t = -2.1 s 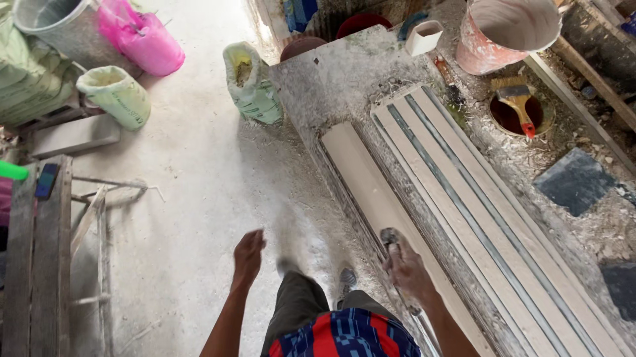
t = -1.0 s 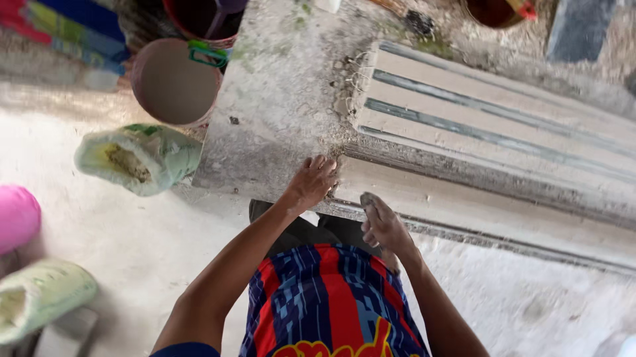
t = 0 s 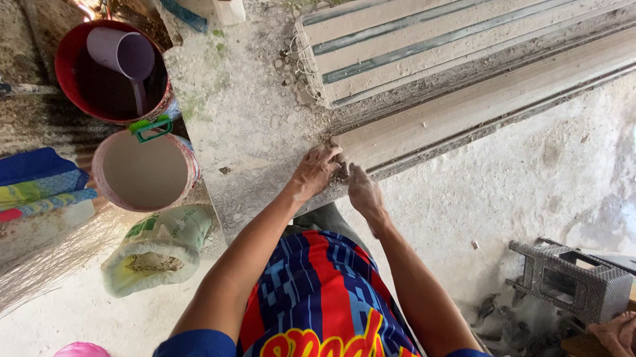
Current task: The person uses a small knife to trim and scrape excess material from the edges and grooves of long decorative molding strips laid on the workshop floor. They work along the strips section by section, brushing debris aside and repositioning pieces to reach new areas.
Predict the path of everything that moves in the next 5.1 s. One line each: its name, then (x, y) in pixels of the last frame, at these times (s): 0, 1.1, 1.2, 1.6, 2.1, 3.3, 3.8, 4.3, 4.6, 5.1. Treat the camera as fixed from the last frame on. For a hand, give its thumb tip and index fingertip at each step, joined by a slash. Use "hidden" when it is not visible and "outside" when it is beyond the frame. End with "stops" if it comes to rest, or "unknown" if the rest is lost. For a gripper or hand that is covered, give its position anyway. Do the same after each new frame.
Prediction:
scraper with pale plaster-caked handle: (358, 193) (351, 192) (350, 190) (347, 185) (353, 198) (356, 190) (346, 190) (347, 189) (353, 178) (350, 182)
left hand: (325, 167)/(339, 167) (355, 160)/(355, 162) (358, 156)/(360, 159) (354, 152)/(348, 153) (333, 179)/(341, 169) (334, 175)/(339, 165) (331, 174)/(332, 167) (334, 174)/(338, 165) (334, 170)/(336, 164) (335, 165)/(337, 161)
right hand: (348, 167)/(350, 164) (343, 174)/(345, 179) (343, 174)/(343, 180) (337, 173)/(343, 173) (345, 162)/(347, 170) (343, 166)/(345, 173) (333, 159)/(344, 163) (339, 157)/(348, 162) (337, 164)/(338, 167) (333, 151)/(342, 156)

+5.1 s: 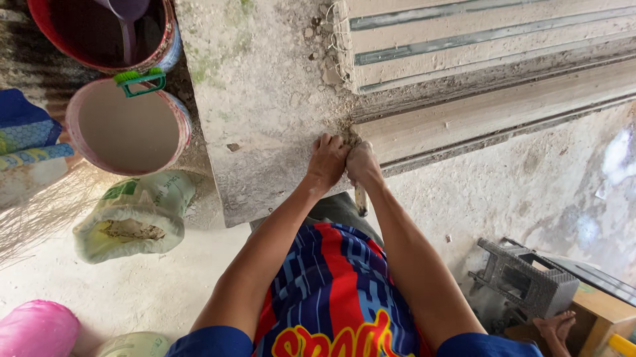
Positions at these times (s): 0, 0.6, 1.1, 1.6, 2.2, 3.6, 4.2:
scraper with pale plaster-caked handle: (359, 177) (364, 178) (373, 175) (372, 169) (372, 167) (375, 155) (376, 146)
left hand: (344, 155)/(347, 151) (352, 145)/(348, 141) (360, 160)/(360, 162) (358, 157)/(359, 159) (363, 156)/(361, 159) (363, 153)/(363, 155) (368, 152)/(365, 152)
right hand: (347, 142)/(354, 148) (352, 149)/(360, 157) (362, 146)/(363, 149) (353, 144)/(359, 146) (353, 137)/(358, 143) (347, 132)/(354, 142) (352, 140)/(357, 144)

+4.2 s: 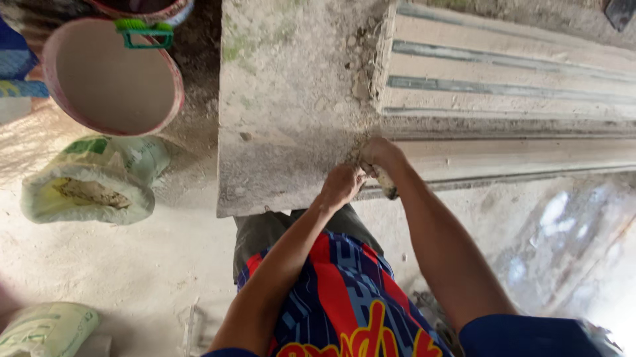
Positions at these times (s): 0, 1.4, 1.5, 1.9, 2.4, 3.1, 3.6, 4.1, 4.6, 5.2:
scraper with pale plaster-caked handle: (379, 173) (337, 193) (334, 193) (332, 197) (332, 233) (341, 172) (341, 193) (355, 173) (354, 160) (362, 108)
left hand: (368, 175)/(364, 174) (364, 158)/(352, 159) (364, 152)/(356, 158) (340, 154)/(359, 131) (336, 169)/(354, 138) (341, 130)/(350, 131) (339, 128)/(347, 118) (339, 91)/(342, 63) (314, 84)/(285, 39) (315, 100)/(290, 49)
right hand: (357, 161)/(360, 166) (331, 195)/(340, 181) (330, 189)/(334, 179) (325, 192)/(337, 172) (323, 239)/(335, 216) (334, 179)/(338, 162) (337, 189)/(338, 172) (347, 168)/(351, 148) (348, 156)/(355, 126) (354, 97)/(364, 61)

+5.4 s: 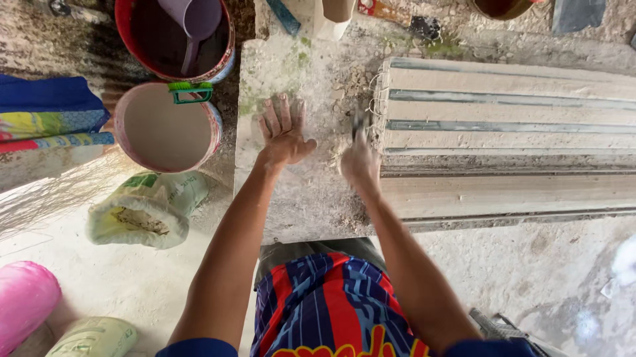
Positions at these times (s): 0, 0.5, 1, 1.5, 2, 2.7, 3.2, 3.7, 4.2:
scraper with pale plaster-caked handle: (359, 146) (353, 164) (349, 177) (342, 181) (336, 168) (290, 187) (266, 166) (303, 203) (334, 227)
left hand: (320, 139)/(299, 98) (323, 137)/(303, 95) (324, 137)/(308, 96) (320, 136)/(309, 94) (252, 131)/(246, 115) (214, 179)/(238, 173) (224, 177)/(248, 173) (186, 225)/(199, 231) (226, 176)/(226, 170)
right hand: (354, 147)/(364, 116) (350, 154)/(354, 113) (340, 170)/(346, 141) (334, 165)/(340, 134) (304, 151)/(310, 147) (279, 188)/(276, 178) (264, 173)/(256, 161) (311, 213)/(306, 196) (335, 235)/(330, 216)

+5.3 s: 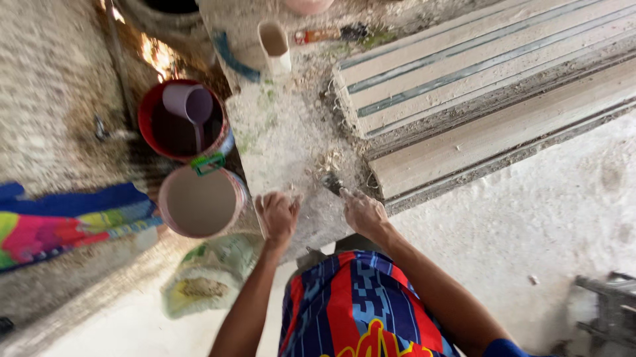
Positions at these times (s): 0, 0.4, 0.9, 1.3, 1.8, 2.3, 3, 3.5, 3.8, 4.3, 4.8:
scraper with pale plaster-caked handle: (350, 198) (355, 212) (408, 157) (456, 21) outside outside hidden hidden hidden hidden hidden
scraper with orange handle and dark blade: (331, 35) (331, 35) (331, 35) (331, 35) (331, 35) (331, 28) (399, 157) (389, 168) (381, 180) (373, 179) (368, 164)
left hand: (300, 198)/(289, 207) (280, 206)/(270, 204) (301, 175)/(289, 163) (292, 139)/(252, 150) (272, 194)/(249, 151) (303, 167)/(258, 164) (317, 139)/(284, 132) (342, 151)/(336, 154) (357, 128)/(353, 133) (365, 131)/(358, 135) (369, 130)/(364, 135)
right hand: (347, 205)/(344, 190) (352, 212)/(351, 207) (400, 166)/(411, 147) (453, 20)/(459, 6) outside (328, 31)/(321, 28) (386, 159)/(383, 138) (376, 169)/(367, 154) (370, 184)/(363, 159) (357, 172)/(355, 152) (356, 163)/(356, 142)

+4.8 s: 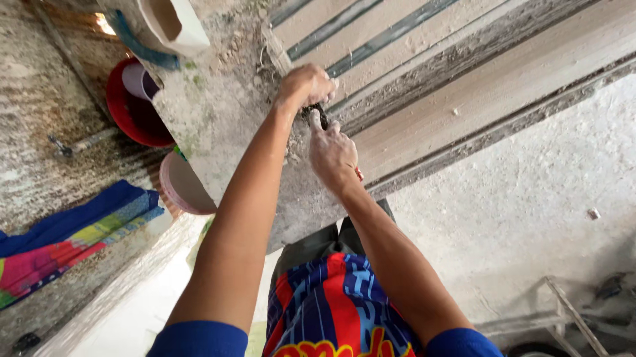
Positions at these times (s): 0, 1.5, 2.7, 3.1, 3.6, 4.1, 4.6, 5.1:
scraper with orange handle and dark blade: (335, 142) (340, 135) (324, 127) (320, 120) (317, 105) (319, 113) (317, 98) (320, 109)
left hand: (335, 92)/(331, 100) (298, 44)/(290, 56) (318, 57)/(306, 67) (315, 66)/(305, 69) (326, 58)/(311, 65) stops
right hand: (322, 141)/(320, 111) (325, 123)/(319, 100) (311, 120)/(305, 98) (313, 122)/(307, 101) (296, 110)/(302, 86) (301, 116)/(308, 93) (300, 100)/(305, 84) (305, 114)/(309, 95)

